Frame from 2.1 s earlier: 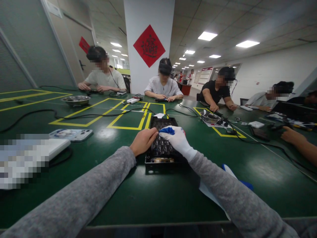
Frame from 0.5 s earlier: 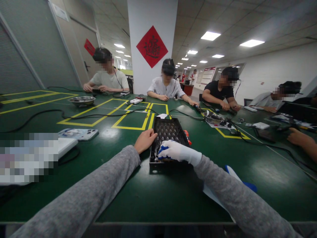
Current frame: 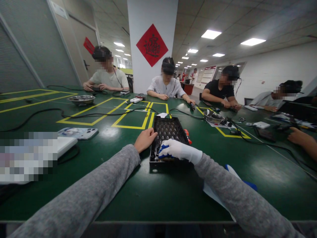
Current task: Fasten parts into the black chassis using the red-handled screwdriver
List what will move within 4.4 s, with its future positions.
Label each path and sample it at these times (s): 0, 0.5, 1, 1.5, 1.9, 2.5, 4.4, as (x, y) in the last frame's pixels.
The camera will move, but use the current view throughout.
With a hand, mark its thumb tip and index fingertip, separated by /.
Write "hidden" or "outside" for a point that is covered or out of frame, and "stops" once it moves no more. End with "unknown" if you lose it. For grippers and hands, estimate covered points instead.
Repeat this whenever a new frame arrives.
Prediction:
red-handled screwdriver: (189, 139) (189, 139) (189, 139) (189, 139) (190, 139) (193, 122) hidden
left hand: (157, 133)/(152, 137) (157, 133)/(152, 137) (157, 133)/(152, 137) (154, 134)/(151, 137) (155, 133)/(152, 136) (157, 133)/(152, 136) (167, 149)/(160, 153)
right hand: (166, 155)/(159, 161) (166, 156)/(159, 159) (166, 156)/(160, 157) (183, 126)/(184, 127) (187, 137)/(191, 138) (193, 121)/(191, 120) unknown

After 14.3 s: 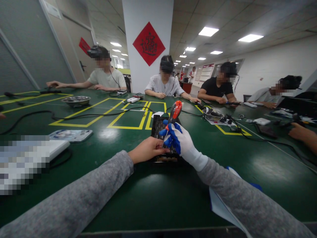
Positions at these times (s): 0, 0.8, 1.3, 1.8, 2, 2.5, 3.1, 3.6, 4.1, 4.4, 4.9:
red-handled screwdriver: (171, 122) (173, 123) (171, 122) (170, 121) (171, 122) (169, 122) (173, 123) (177, 125) (177, 126) (173, 122) (189, 123)
left hand: (169, 152)/(160, 154) (170, 151)/(160, 155) (169, 151)/(161, 155) (169, 150)/(158, 155) (169, 150)/(158, 155) (167, 150)/(159, 154) (169, 151)/(157, 154) (169, 151)/(158, 154) (169, 150)/(158, 154) (169, 150)/(159, 154) (166, 143)/(156, 151)
right hand: (172, 124)/(168, 126) (171, 125)/(170, 127) (171, 124)/(166, 125) (173, 124)/(167, 126) (170, 126)/(168, 128) (171, 126)/(167, 126) (175, 123)/(167, 125) (177, 122)/(170, 125) (174, 123)/(171, 126) (174, 123)/(167, 123) (188, 120)/(188, 121)

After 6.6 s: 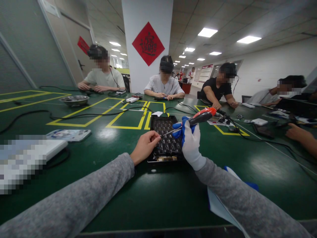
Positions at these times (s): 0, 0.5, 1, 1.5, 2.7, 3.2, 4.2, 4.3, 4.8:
red-handled screwdriver: (188, 124) (187, 126) (182, 132) (186, 127) (184, 129) (184, 129) (187, 124) stops
left hand: (160, 137)/(159, 140) (160, 137)/(158, 141) (159, 138)/(158, 142) (160, 135)/(158, 142) (159, 136)/(157, 142) (160, 136)/(158, 143) (164, 142)/(170, 151) stops
right hand: (187, 122)/(185, 120) (180, 128)/(180, 122) (173, 136)/(173, 127) (180, 129)/(178, 123) (176, 133)/(174, 127) (178, 131)/(176, 125) (184, 123)/(183, 128) stops

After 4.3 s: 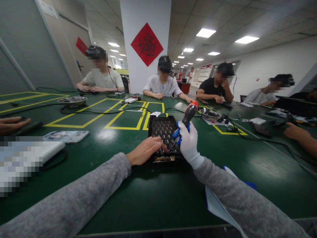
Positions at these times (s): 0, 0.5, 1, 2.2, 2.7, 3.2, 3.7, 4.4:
red-handled screwdriver: (184, 124) (185, 124) (190, 123) (176, 119) stops
left hand: (162, 143)/(168, 152) (162, 144)/(168, 153) (158, 140)/(166, 142) (168, 144)/(169, 144) (169, 146)/(168, 147) (169, 147)/(168, 148) (169, 146)/(168, 148) (165, 134)/(168, 148)
right hand: (182, 123)/(180, 129) (182, 123)/(180, 128) (189, 122)/(186, 124) (178, 119)/(172, 118) (177, 121)/(171, 121) stops

